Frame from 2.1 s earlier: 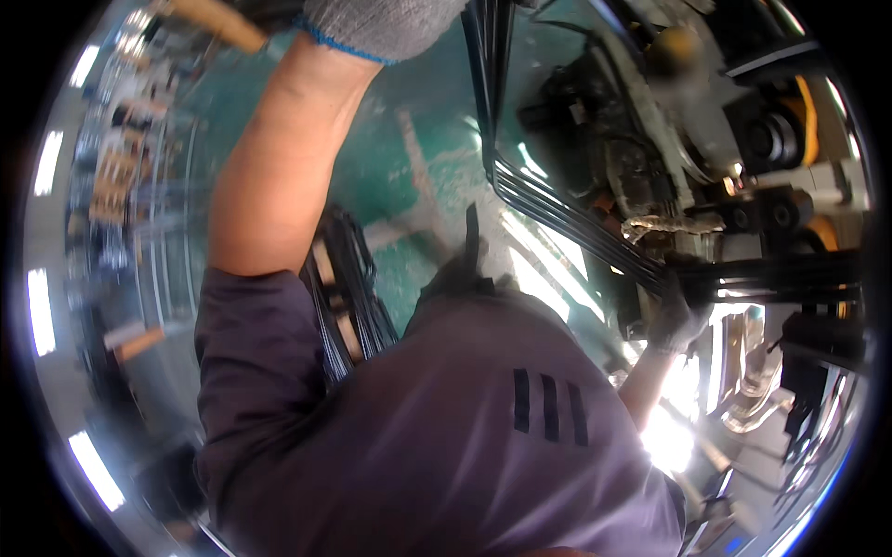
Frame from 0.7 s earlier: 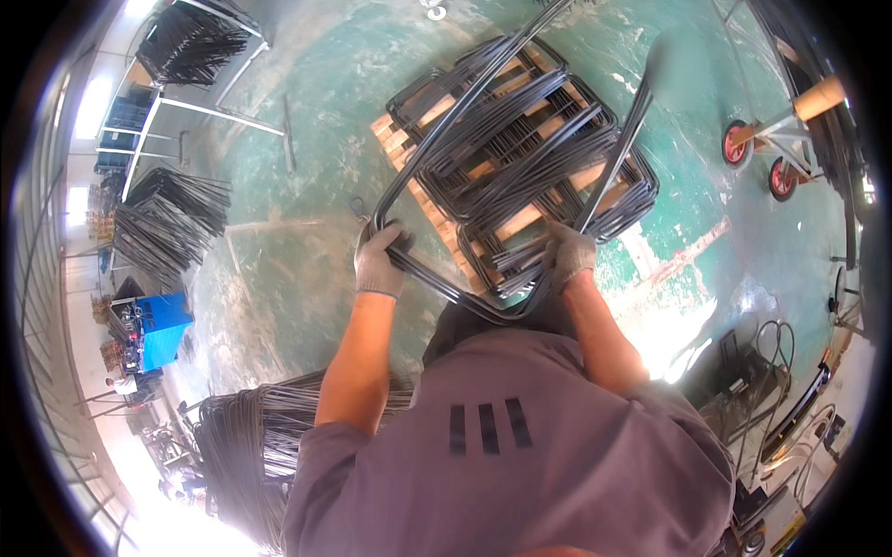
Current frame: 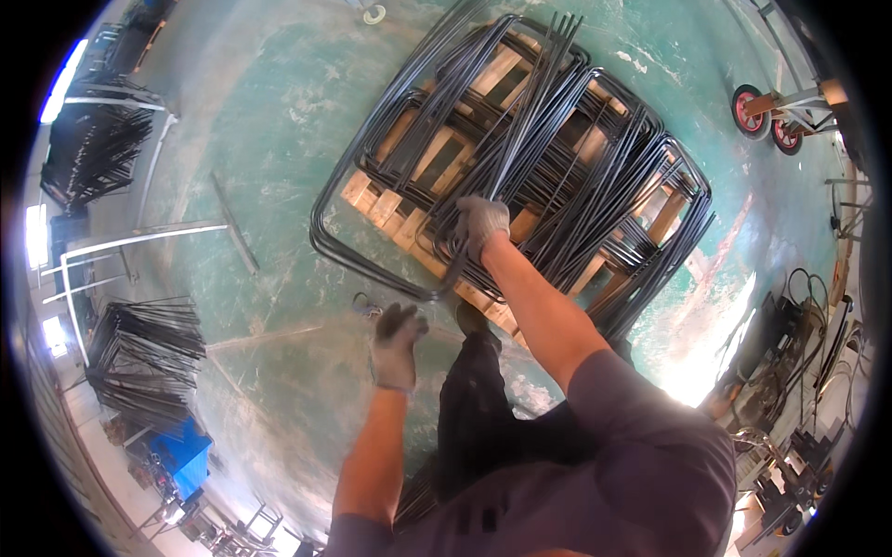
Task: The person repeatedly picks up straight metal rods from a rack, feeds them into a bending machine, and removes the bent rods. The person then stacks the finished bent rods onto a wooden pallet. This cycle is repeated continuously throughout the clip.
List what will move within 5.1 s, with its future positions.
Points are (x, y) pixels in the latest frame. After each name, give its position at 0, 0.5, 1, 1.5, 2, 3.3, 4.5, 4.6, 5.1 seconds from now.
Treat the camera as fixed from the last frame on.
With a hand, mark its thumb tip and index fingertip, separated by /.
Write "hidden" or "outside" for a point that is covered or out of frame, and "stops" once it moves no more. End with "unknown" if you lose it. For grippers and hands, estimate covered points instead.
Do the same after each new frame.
bundle of U-shaped dark metal rods: (369, 269) (393, 219) (393, 215) (393, 215) (393, 215) hidden hidden hidden hidden
left hand: (412, 329)/(406, 312) (459, 380)/(457, 370) (467, 367)/(465, 357) (489, 367)/(490, 360) (617, 375)/(612, 370) (798, 172)/(793, 162) unknown
right hand: (462, 204)/(467, 208) (450, 190)/(464, 195) (560, 244)/(579, 249) (566, 267)/(572, 271) (710, 371)/(708, 374) unknown

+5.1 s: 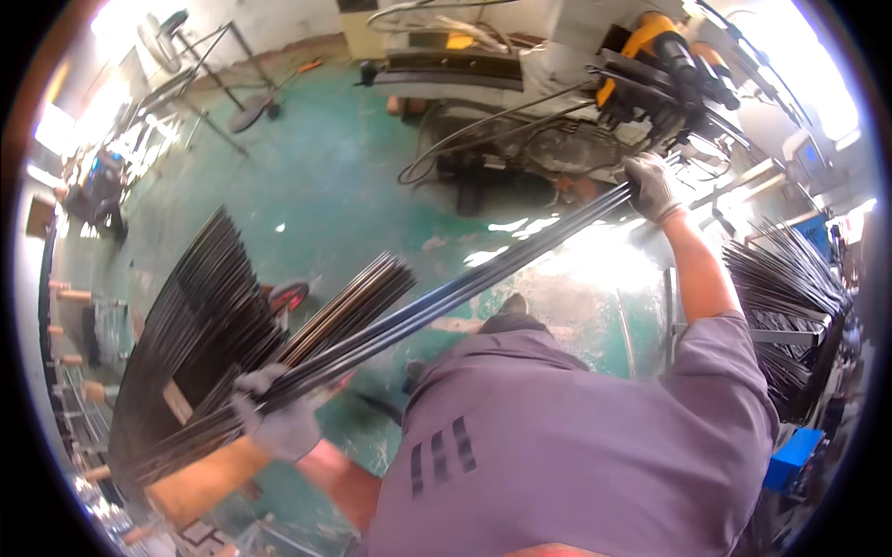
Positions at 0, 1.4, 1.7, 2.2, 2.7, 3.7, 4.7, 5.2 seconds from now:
bundle of dark metal rods: (453, 294) (620, 118) (617, 129) (619, 128) (617, 134) (638, 110) (620, 83) (649, 91)
left hand: (232, 396)/(241, 384) (472, 34)/(477, 29) (513, 39)/(520, 35) (473, 39)/(479, 34) (491, 36)/(505, 36) (486, 37)/(500, 40) (347, 26)/(363, 39) (356, 23)/(368, 33)
right hand: (633, 179)/(636, 178) (671, 102)/(668, 96) (667, 118)/(666, 116) (665, 121)/(661, 117) (676, 122)/(669, 127) (643, 204)/(645, 203) (604, 228)/(602, 233) (604, 207)/(602, 216)

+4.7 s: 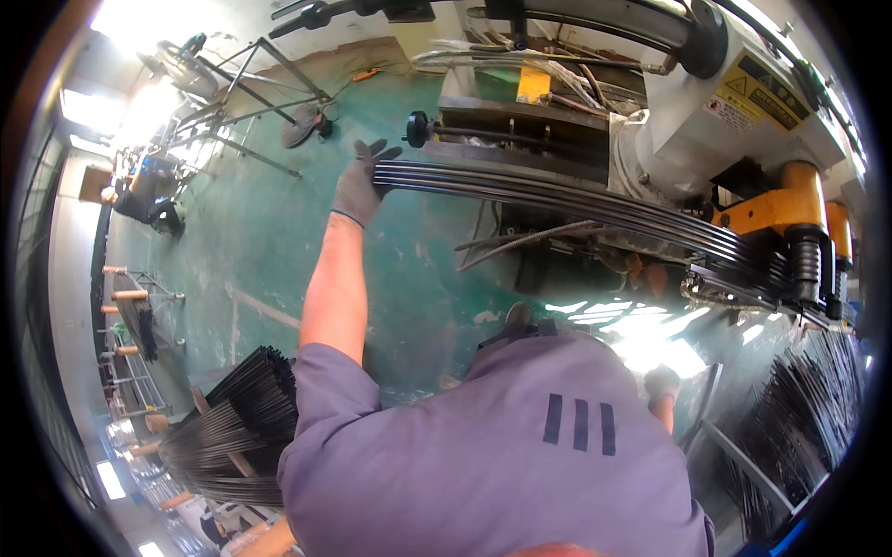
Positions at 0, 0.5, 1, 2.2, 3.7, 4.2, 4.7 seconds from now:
bundle of dark metal rods: (725, 244) (754, 264) (688, 283) (688, 283) (764, 269) stops
left hand: (355, 144)/(387, 145) (367, 141)/(392, 140) (498, 258)/(496, 247) (604, 233)/(616, 230) unknown
right hand: (650, 372)/(647, 373) (651, 372)/(646, 376) (684, 362)/(679, 370) (686, 407)/(680, 412) unknown

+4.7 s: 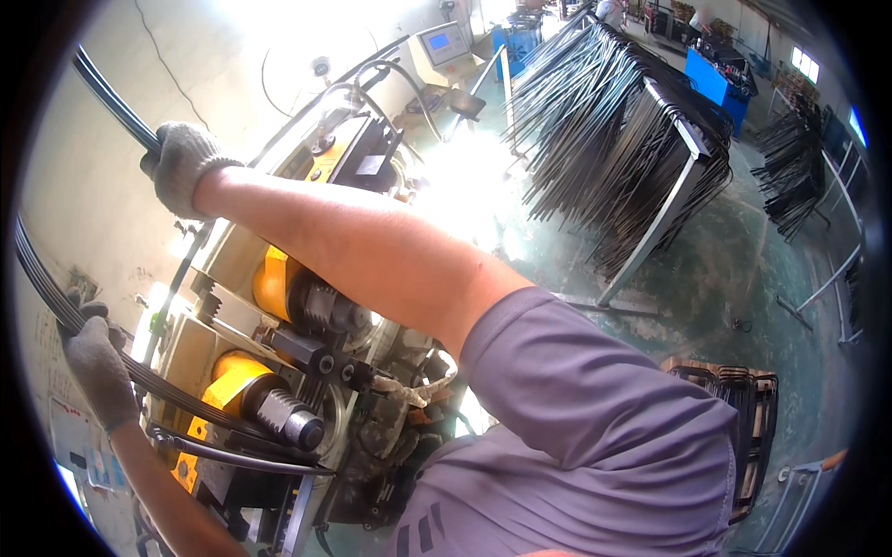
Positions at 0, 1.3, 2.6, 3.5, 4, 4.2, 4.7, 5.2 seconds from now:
bundle of dark metal rods: (348, 397) (343, 382) (340, 377) (552, 361) (658, 258) (702, 264) (730, 304) (759, 321)
left hand: (98, 323)/(87, 293) (110, 366)/(106, 352) (78, 401)/(88, 388) (525, 269)/(532, 247) (684, 211)/(683, 211) (727, 258)/(729, 253) (748, 314)/(751, 310) (772, 328)/(773, 327)
right hand: (154, 164)/(165, 168) (198, 175)/(203, 169) (203, 155)/(203, 148) (705, 234)/(705, 242) (804, 322)/(802, 323) (800, 376)/(798, 379) (746, 444)/(742, 442) (762, 417)/(756, 417)

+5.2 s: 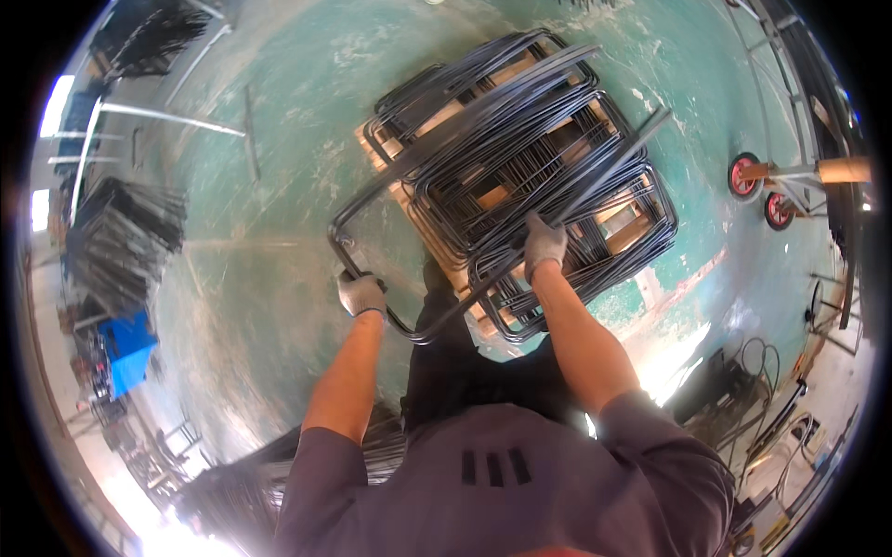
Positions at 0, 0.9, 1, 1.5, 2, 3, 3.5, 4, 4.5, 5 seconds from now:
bundle of dark metal rods: (369, 292) (370, 178) (372, 173) (374, 164) stops
left hand: (370, 278)/(362, 269) (377, 177)/(374, 170) (385, 194)/(381, 185) (428, 286)/(428, 278) (470, 324)/(471, 317) (410, 295)/(410, 289) (413, 291)/(412, 285) (427, 295)/(428, 288) (465, 347)/(465, 344) (635, 326)/(634, 322)
right hand: (533, 213)/(533, 220) (470, 126)/(477, 134) (464, 126)/(476, 137) (504, 251)/(513, 252) (555, 272)/(557, 270) (415, 165)/(422, 164) (424, 182)/(423, 172) (405, 187)/(407, 166) (589, 303)/(592, 299) (676, 437)/(673, 438)

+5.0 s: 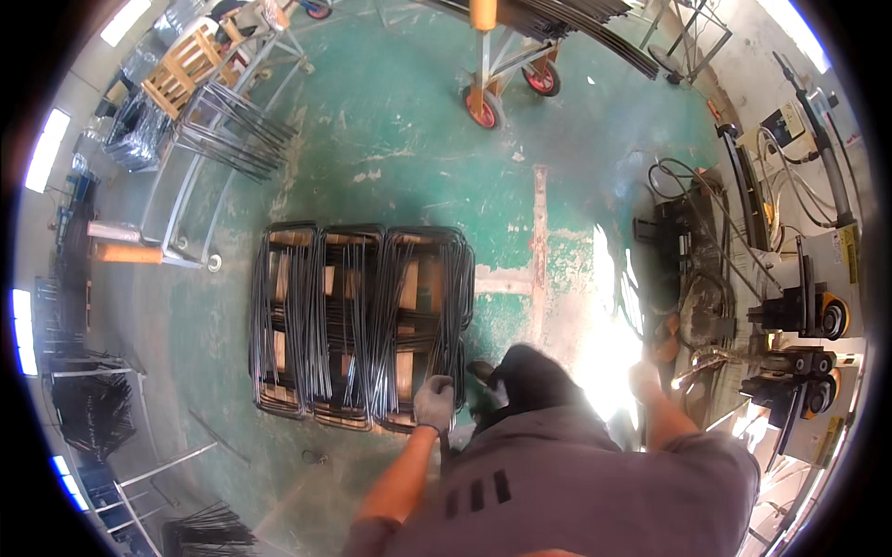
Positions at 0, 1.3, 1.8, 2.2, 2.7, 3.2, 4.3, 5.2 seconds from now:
bundle of straight dark metal rods: hidden outside outside outside outside (625, 27) (794, 238) (787, 327)
left hand: (446, 386)/(448, 381) (442, 86)/(443, 88) (470, 104)/(471, 107) (463, 66)/(463, 68) (518, 25)/(522, 31) outside (780, 96)/(783, 104) (790, 195)/(791, 207)
right hand: (628, 372)/(632, 371) outside outside/(522, 2) outside/(522, 0) outside/(572, 11) (720, 129)/(729, 130) (778, 370)/(774, 364) (773, 360)/(770, 366)

